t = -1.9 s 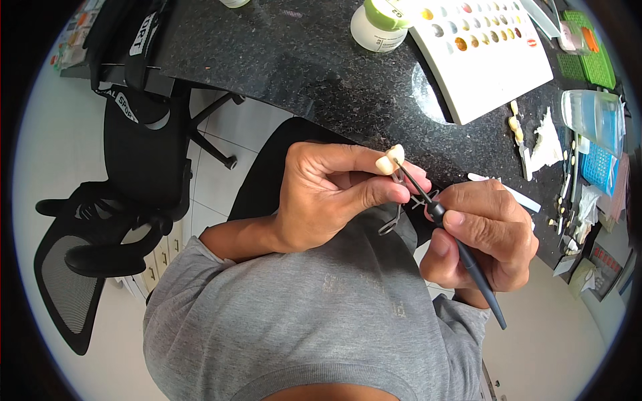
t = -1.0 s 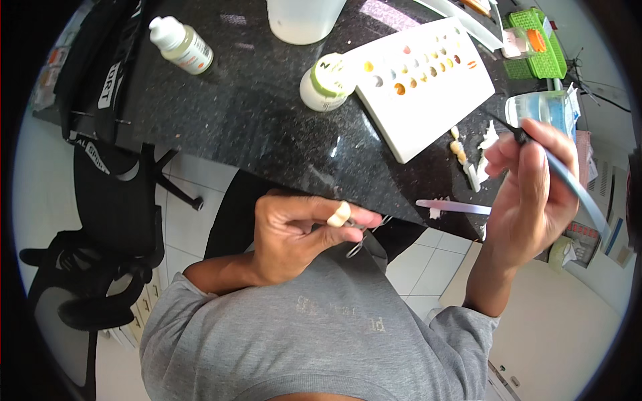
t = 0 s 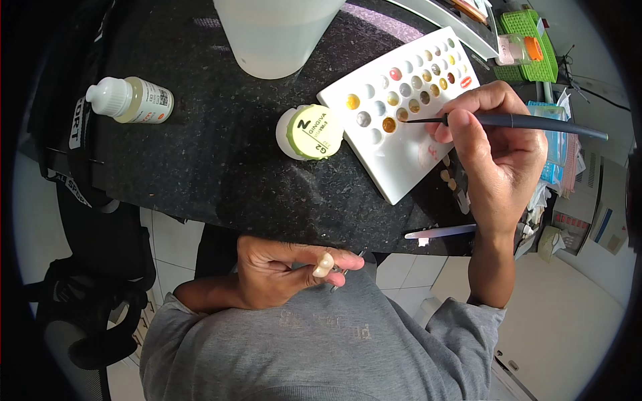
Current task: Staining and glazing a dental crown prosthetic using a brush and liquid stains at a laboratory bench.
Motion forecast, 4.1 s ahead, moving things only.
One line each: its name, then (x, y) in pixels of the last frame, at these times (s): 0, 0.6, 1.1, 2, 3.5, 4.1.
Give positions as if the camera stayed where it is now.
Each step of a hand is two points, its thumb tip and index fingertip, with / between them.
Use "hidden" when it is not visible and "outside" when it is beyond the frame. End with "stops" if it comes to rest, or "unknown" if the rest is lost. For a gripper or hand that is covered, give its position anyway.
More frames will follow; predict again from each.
dark-handled fine stain brush: (510, 120) (509, 119) (531, 265) (427, 293) (429, 294) (448, 299)
metal forceps clamping a dental crown: (332, 269) (331, 268) (352, 267) (374, 249) stops
left hand: (333, 275)/(343, 262) (332, 276)/(344, 266) (356, 275)/(365, 260) (375, 263)/(382, 243) (376, 265)/(382, 243) (379, 262)/(387, 241)
right hand: (459, 109)/(453, 116) (464, 111)/(455, 118) (520, 280)/(533, 253) (403, 283)/(430, 275) (413, 288)/(434, 278) (442, 301)/(455, 274)

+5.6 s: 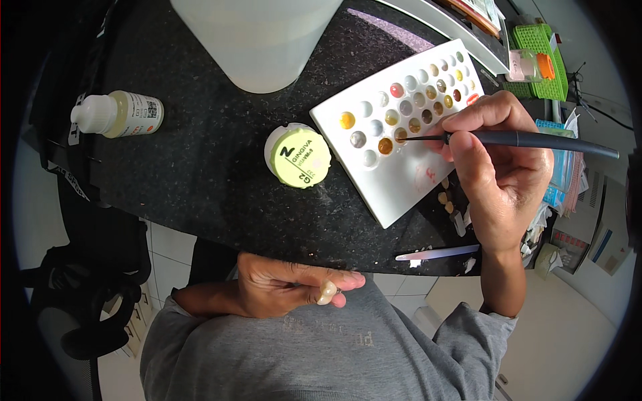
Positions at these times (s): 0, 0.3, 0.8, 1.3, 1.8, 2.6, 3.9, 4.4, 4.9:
dark-handled fine stain brush: (512, 138) (510, 138) (515, 146) (436, 326) (392, 318) (394, 317) (389, 320) stops
metal forceps clamping a dental crown: (333, 292) (332, 292) (332, 292) (344, 258) (340, 254) hidden hidden (334, 265) (333, 266)
left hand: (327, 294)/(344, 282) (328, 295)/(345, 283) (330, 294)/(343, 284) (347, 274)/(353, 249) (344, 267)/(348, 255) unknown
right hand: (461, 137)/(453, 130) (460, 133)/(454, 130) (470, 138)/(461, 135) (434, 334)/(445, 304) (375, 308)/(395, 300) (362, 301)/(391, 302) (372, 311)/(393, 305) stops

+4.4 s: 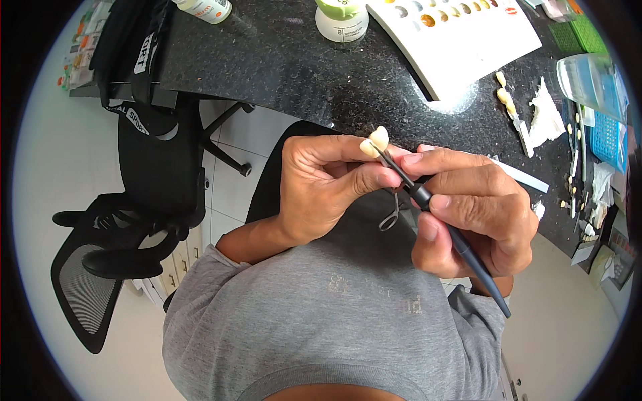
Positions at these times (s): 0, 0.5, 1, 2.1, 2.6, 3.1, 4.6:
dark-handled fine stain brush: (447, 225) (446, 225) (469, 257) (550, 234) (612, 114) (553, 18) (517, 234)
metal forceps clamping a dental crown: (386, 160) (385, 161) (391, 163) (370, 165) (383, 182) (384, 196) (379, 167)
left hand: (391, 178)/(399, 161) (391, 178)/(397, 162) (394, 174)/(402, 158) (368, 170)/(377, 148) (383, 194)/(394, 173) (382, 199)/(395, 195) (383, 181)/(390, 157)
right hand: (426, 210)/(451, 199) (428, 214)/(452, 202) (430, 226)/(455, 218) (549, 210)/(559, 206) (590, 91)/(585, 81) (500, 8)/(505, 23) (497, 220)/(527, 205)

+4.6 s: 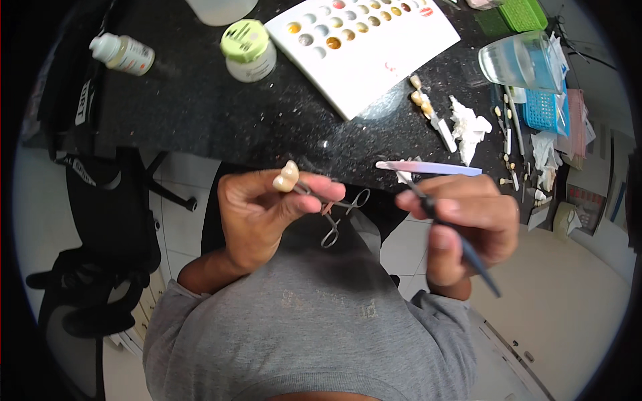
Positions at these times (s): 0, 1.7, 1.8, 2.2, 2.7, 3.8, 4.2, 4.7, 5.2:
dark-handled fine stain brush: (449, 229) (375, 238) (374, 237) (374, 239) (372, 239) (381, 233) (500, 199) (388, 243) (415, 227)
metal forceps clamping a dental crown: (306, 190) (319, 181) (319, 181) (318, 182) (319, 182) (321, 179) (304, 192) (318, 186) (322, 184)
left hand: (311, 203)/(316, 179) (322, 196)/(324, 169) (323, 197)/(324, 169) (321, 196)/(325, 170) (320, 197)/(324, 172) (325, 197)/(328, 172) (312, 200)/(316, 187) (321, 203)/(324, 178) (328, 202)/(330, 178)
right hand: (427, 219)/(454, 200) (341, 220)/(368, 215) (341, 220)/(368, 214) (342, 226)/(367, 219) (339, 224)/(365, 217) (353, 215)/(376, 209) (479, 203)/(498, 155) (354, 230)/(386, 212) (390, 223)/(420, 199)

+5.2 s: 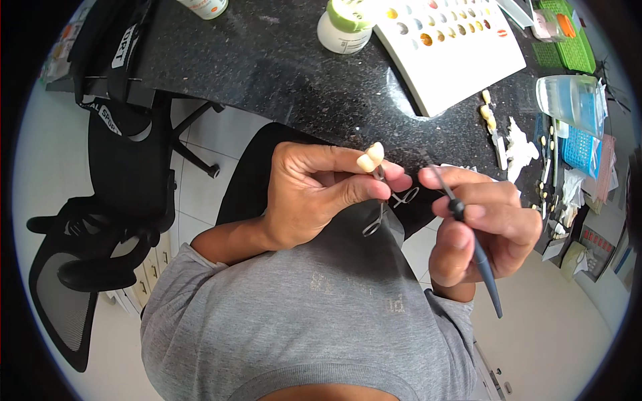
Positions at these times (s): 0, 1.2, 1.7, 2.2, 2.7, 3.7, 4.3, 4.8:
dark-handled fine stain brush: (469, 233) (453, 279) (439, 266) (448, 269) (450, 267) (450, 266) (457, 270) (458, 269)
metal forceps clamping a dental crown: (379, 174) (405, 217) (422, 212) (429, 218) stops
bunch of tooth shade guide tabs: (494, 129) (432, 268) (416, 229) (425, 233) (425, 232) (425, 233) (442, 230) (442, 231)
left hand: (382, 193)/(388, 170) (406, 215)/(411, 205) (424, 220)/(428, 214) (430, 227)/(437, 222) stops
right hand: (447, 225)/(478, 207) (423, 273)/(441, 267) (426, 242)/(430, 239) (433, 244)/(439, 242) (433, 243)/(438, 240) (433, 244)/(438, 240) (448, 243)/(450, 239) (448, 243)/(449, 239)

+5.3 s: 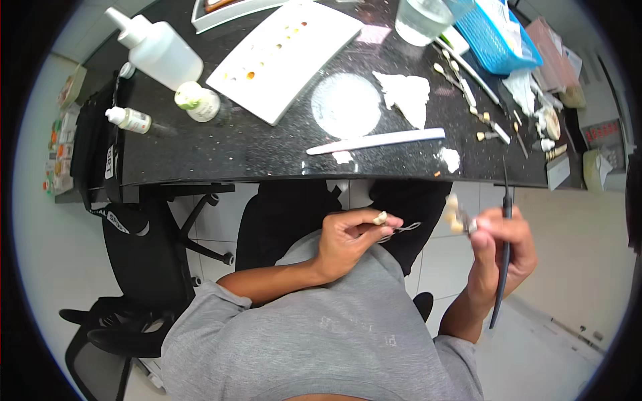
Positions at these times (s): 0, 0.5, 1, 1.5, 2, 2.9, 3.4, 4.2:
dark-handled fine stain brush: (506, 244) (455, 135) outside (388, 11) (390, 11) (338, 140) (319, 207) (308, 210)
metal forceps clamping a dental crown: (389, 225) (276, 219) (220, 203) (219, 228) (241, 213) (287, 185) stops
bunch of tooth shade guide tabs: (459, 218) (376, 95) stops
left hand: (389, 230)/(395, 222) (283, 224)/(277, 211) (225, 209)/(220, 200) (238, 224)/(237, 219) unknown
right hand: (469, 223)/(481, 217) (415, 106)/(424, 100) outside (343, 21)/(353, 15) (344, 19)/(350, 16) (322, 147)/(338, 108) (292, 202)/(305, 181) (293, 208)/(295, 184)

